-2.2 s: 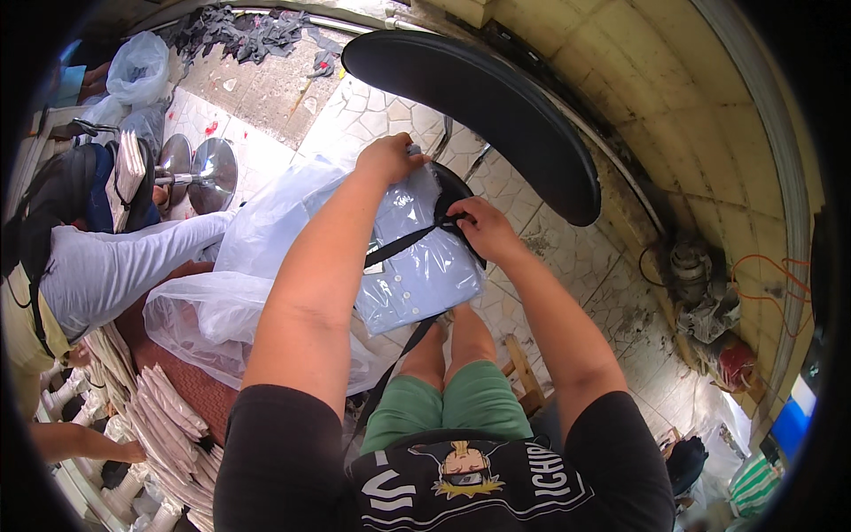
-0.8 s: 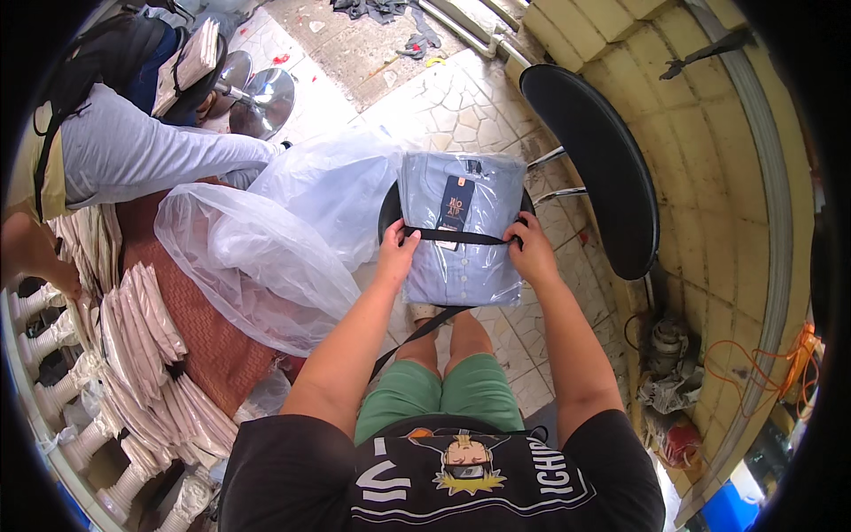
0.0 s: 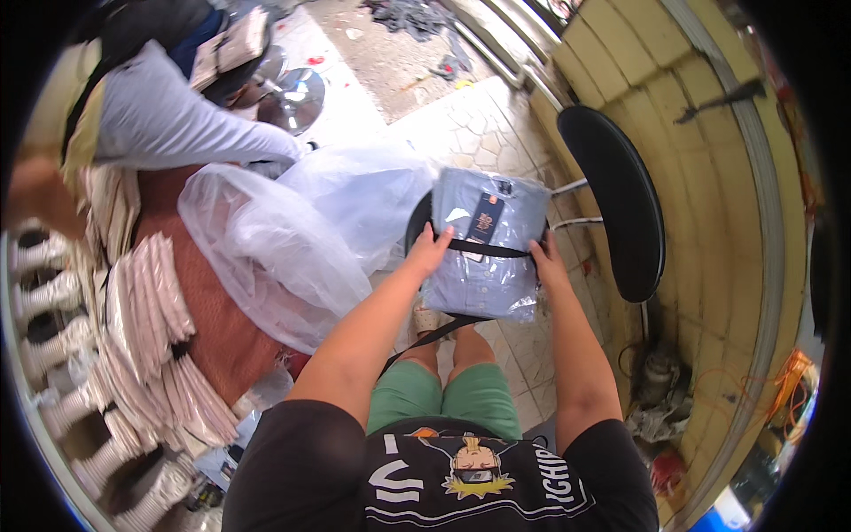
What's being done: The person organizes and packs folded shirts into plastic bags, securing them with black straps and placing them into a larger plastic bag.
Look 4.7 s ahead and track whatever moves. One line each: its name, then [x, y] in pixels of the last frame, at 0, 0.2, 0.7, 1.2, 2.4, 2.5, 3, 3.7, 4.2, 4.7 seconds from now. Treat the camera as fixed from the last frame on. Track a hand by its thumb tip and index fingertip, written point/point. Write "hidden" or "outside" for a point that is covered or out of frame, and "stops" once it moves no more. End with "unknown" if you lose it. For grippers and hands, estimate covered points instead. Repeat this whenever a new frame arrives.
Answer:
green thread snips: hidden hidden [276, 485] [270, 478] [529, 339] [558, 322] [538, 280] [538, 279] [529, 268] [526, 266]
left hand: [451, 230]/[430, 223] [438, 288]/[427, 265] [378, 406]/[363, 391] [287, 478]/[278, 477] [486, 367]/[486, 344] [496, 342]/[496, 325] [518, 288]/[512, 281] [521, 274]/[515, 279] stops
right hand: [535, 242]/[548, 232] [566, 254]/[576, 238] [416, 244]/[412, 233] [292, 417]/[287, 412] [519, 350]/[520, 344] [542, 327]/[544, 321] [527, 287]/[528, 277] [534, 284]/[541, 276] [525, 276]/[533, 268] [525, 274]/[532, 266]

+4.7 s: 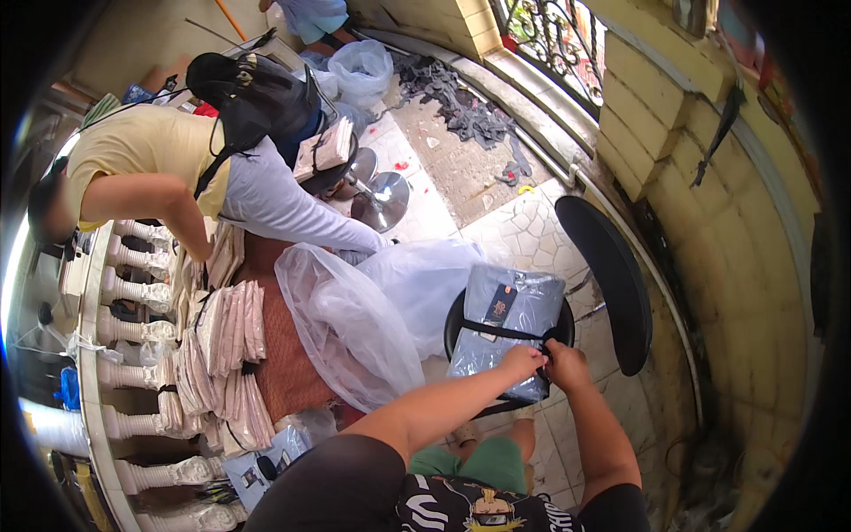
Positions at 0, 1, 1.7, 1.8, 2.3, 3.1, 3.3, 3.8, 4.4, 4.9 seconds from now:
roll of black strap: [267, 467] [267, 467] [267, 467] [267, 467] [267, 467] [283, 464] [272, 485] [266, 466] [300, 448] [300, 462]
green thread snips: [545, 351] hidden [544, 353] [543, 355] [569, 396] [315, 501] [249, 498] [189, 482] [327, 471] [306, 472]
left hand: [547, 359]/[541, 368] [541, 358]/[535, 364] [543, 365]/[539, 372] [541, 370]/[537, 377] [450, 466]/[456, 473] outside outside [216, 483]/[217, 481] [288, 456]/[269, 462] [301, 481]/[280, 474]
right hand: [547, 359]/[554, 352] [540, 360]/[548, 353] [544, 357]/[549, 353] [544, 357]/[551, 354] [561, 398]/[568, 395] [316, 497]/[318, 493] [266, 501]/[265, 500] [205, 480]/[198, 479] [326, 477]/[326, 465] [238, 475]/[233, 464]

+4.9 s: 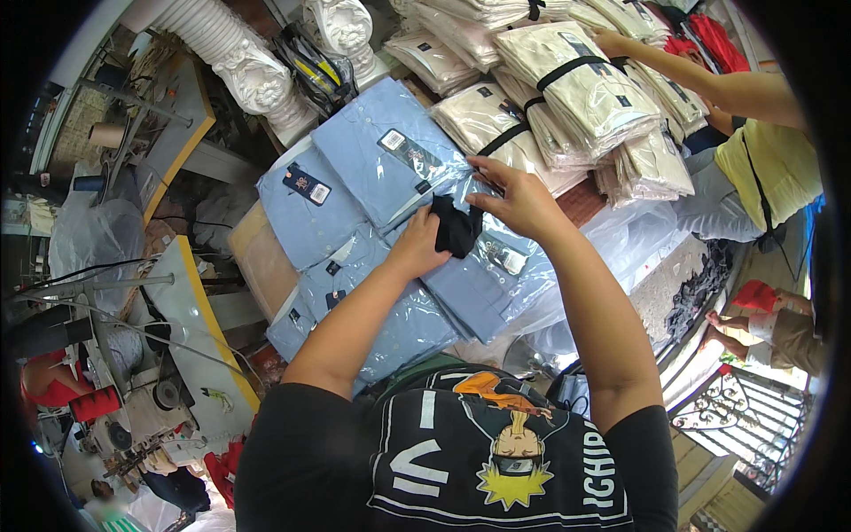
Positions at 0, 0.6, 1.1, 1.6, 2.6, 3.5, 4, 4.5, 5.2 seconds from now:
strapped bundle of bagged blue shirts: [600, 405] [600, 405] [600, 405] [600, 405] [600, 405] [600, 405] [600, 405] [573, 389] [573, 389]
green thread snips: [491, 286] [489, 261] [380, 217] [395, 227] [438, 256] stops
black stool with backrest: [628, 473] [628, 473] [628, 470] [606, 465] [599, 474] [613, 463] [628, 456] stops
left hand: [446, 253]/[438, 209] [494, 264]/[500, 257] [392, 233]/[375, 205] [512, 239]/[527, 206] [573, 356]/[566, 335] [565, 334]/[549, 342] [595, 352]/[585, 330] [581, 381]/[582, 357] [549, 383]/[520, 367]
right hand: [475, 194]/[480, 170] [515, 261]/[516, 240] [663, 446]/[670, 450] [627, 471]/[625, 478] [618, 478]/[617, 477] [627, 466]/[626, 465] [624, 451]/[638, 452] [560, 411]/[559, 416] [614, 384]/[608, 384]

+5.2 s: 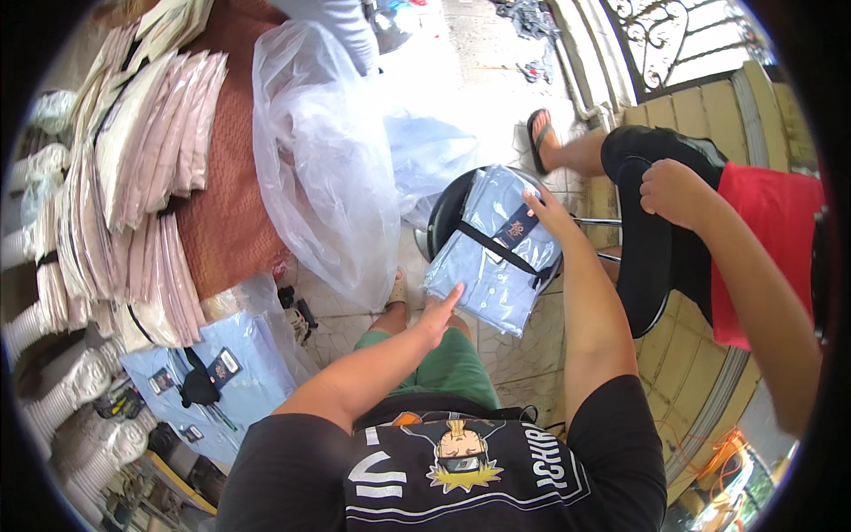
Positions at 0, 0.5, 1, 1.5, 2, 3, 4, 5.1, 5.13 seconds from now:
strapped bundle of bagged blue shirts: [497, 250] [490, 272] [552, 299] [523, 315] [506, 262] [487, 249] hidden hidden hidden
left hand: [461, 288]/[436, 295] [455, 296]/[455, 292] [537, 371]/[527, 267] [531, 349]/[497, 257] [467, 229]/[446, 213] [446, 279]/[428, 251] [274, 496]/[264, 486] [327, 530]/[324, 531] [327, 530]/[324, 531]
right hand: [524, 192]/[530, 186] [530, 198]/[545, 220] [557, 185]/[517, 181] [536, 207]/[505, 203] [592, 235]/[560, 237] [546, 236]/[561, 211] outside outside outside

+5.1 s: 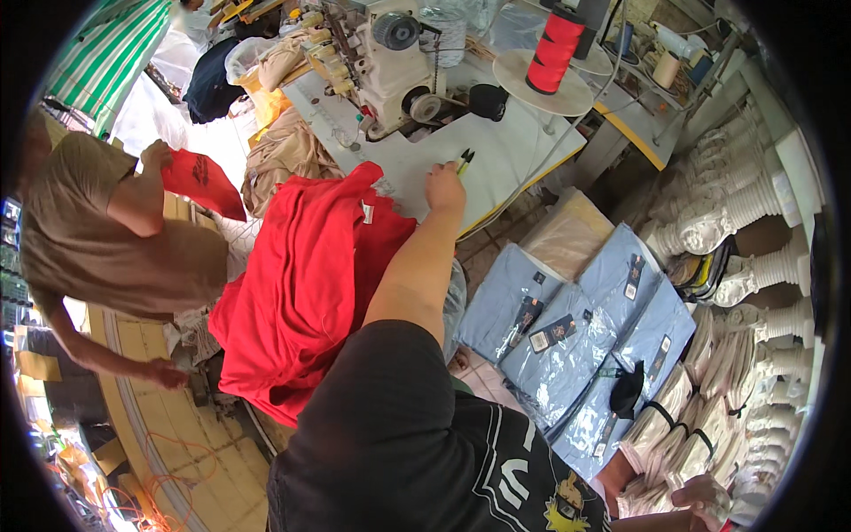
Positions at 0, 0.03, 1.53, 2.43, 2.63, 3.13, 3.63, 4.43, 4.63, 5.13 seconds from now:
stack of red shirts: [306, 286] [306, 286] [306, 286] [325, 301] [322, 303] [294, 309] [215, 215] [261, 196] [268, 192] [287, 184]
left hand: [451, 178]/[452, 167] [451, 178]/[451, 167] [576, 459]/[590, 459] [263, 254]/[280, 265] [264, 255]/[278, 270] [247, 279]/[275, 275] [172, 245]/[201, 234] [250, 209]/[273, 210] [254, 205]/[273, 204] [275, 212]/[287, 209]
right hand: [705, 494]/[717, 466] [704, 496]/[716, 467] outside/[624, 523] [400, 329]/[389, 317] [383, 326]/[383, 305] [360, 332]/[356, 308] [243, 189]/[250, 173] [290, 187]/[303, 163] [284, 227]/[292, 194] [336, 217]/[361, 203]

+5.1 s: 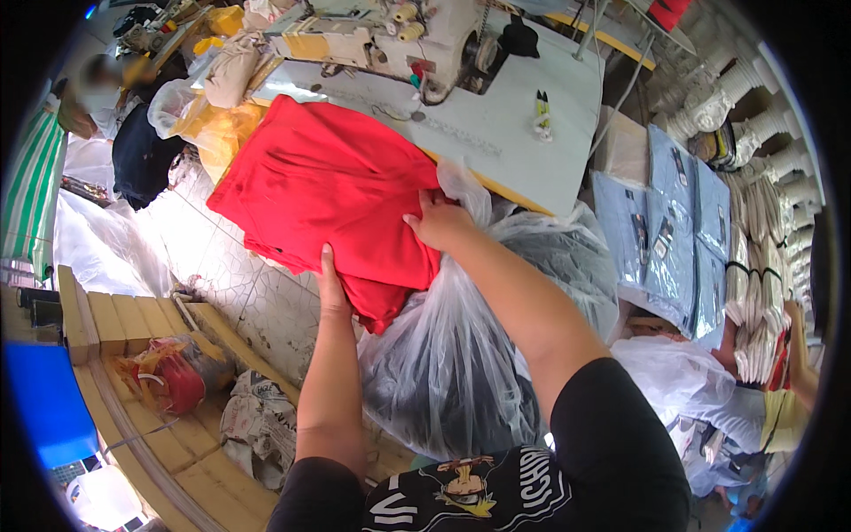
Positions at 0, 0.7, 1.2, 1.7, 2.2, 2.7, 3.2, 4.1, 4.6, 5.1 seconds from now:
strapped bundle of bagged blue shirts: hidden hidden [636, 457] [613, 447] [646, 442] [594, 328] [455, 267] [463, 251] [454, 239] [475, 275]
stack of red shirts: [332, 199] [316, 194] stops
left hand: [326, 245]/[327, 238] [303, 246]/[292, 267] [683, 380]/[696, 347] [615, 440]/[600, 417] [644, 445]/[631, 417] [589, 310]/[544, 276] [418, 281]/[419, 280] [415, 282]/[415, 276] [409, 252]/[408, 245] [508, 338]/[460, 301]
right hand: [410, 216]/[428, 188] [667, 328]/[673, 316] [657, 487]/[654, 487] [625, 460]/[614, 460] [656, 454]/[648, 448] [642, 353]/[628, 317] [488, 214]/[487, 192] [596, 218]/[600, 195] [661, 367]/[665, 352] [639, 409]/[645, 394]

